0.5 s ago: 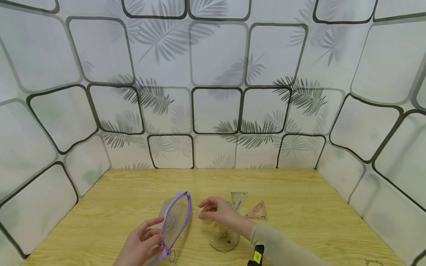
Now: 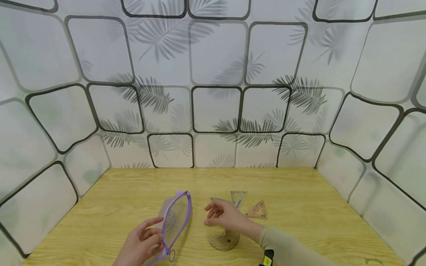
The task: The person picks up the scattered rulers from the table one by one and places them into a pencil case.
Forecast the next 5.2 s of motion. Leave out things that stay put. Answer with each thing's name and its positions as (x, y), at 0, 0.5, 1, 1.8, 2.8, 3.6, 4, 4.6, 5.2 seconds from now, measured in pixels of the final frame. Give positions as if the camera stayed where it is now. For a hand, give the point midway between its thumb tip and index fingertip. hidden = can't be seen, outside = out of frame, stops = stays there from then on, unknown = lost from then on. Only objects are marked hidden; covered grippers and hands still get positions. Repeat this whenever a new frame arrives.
right hand: (205, 215) (210, 221) (214, 222) (220, 223) (227, 229) (231, 233) (232, 233) stops

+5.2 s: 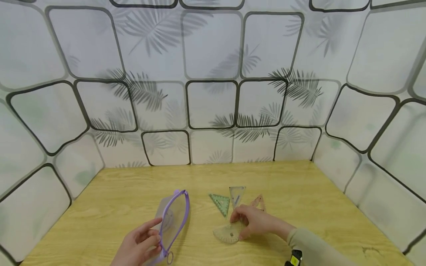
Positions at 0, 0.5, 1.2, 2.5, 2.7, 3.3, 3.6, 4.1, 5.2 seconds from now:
clear semicircular protractor: (228, 233) (228, 232) (229, 230) (229, 226) (229, 223) (227, 219) (226, 219) (224, 218) (221, 218)
right hand: (234, 229) (234, 229) (237, 227) (237, 223) (237, 221) (236, 217) (235, 216) (230, 212) (228, 212)

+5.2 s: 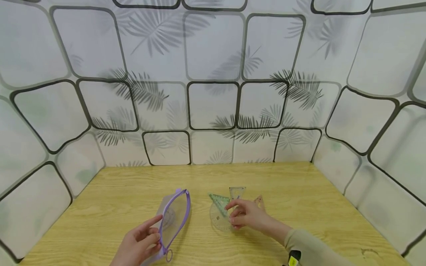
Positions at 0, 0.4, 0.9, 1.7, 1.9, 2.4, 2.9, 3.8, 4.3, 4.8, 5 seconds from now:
clear semicircular protractor: (221, 219) (217, 215) (215, 213) (210, 210) (208, 208) (201, 205) (196, 206) (187, 208) (182, 209) (178, 211) (176, 212)
right hand: (227, 213) (223, 210) (222, 209) (216, 207) (213, 206) (206, 203) (203, 205) (194, 205) (189, 206) (186, 207) (185, 207)

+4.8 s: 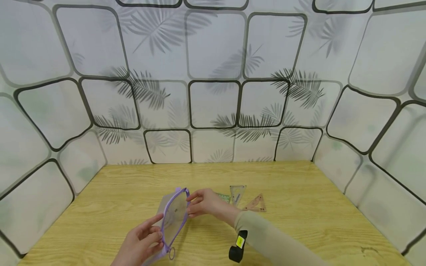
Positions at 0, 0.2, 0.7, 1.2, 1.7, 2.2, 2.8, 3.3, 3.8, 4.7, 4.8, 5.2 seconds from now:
right hand: (187, 205) (186, 204) (185, 204) (183, 203) (186, 200) (191, 195) (197, 194) (201, 193) (208, 193) (216, 193) stops

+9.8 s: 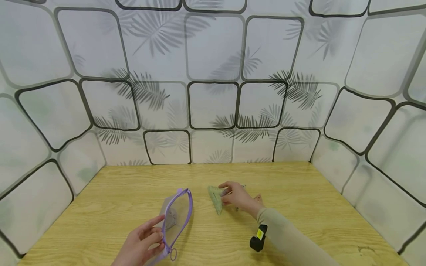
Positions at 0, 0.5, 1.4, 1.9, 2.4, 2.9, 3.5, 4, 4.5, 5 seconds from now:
green triangle ruler: (217, 197) (215, 199) (216, 195) (214, 196) (209, 201) (204, 202) (197, 202) (192, 204) (190, 206) (188, 205)
right hand: (220, 193) (219, 193) (221, 188) (218, 188) (214, 194) (209, 196) (202, 197) (198, 198) (196, 201) (195, 199)

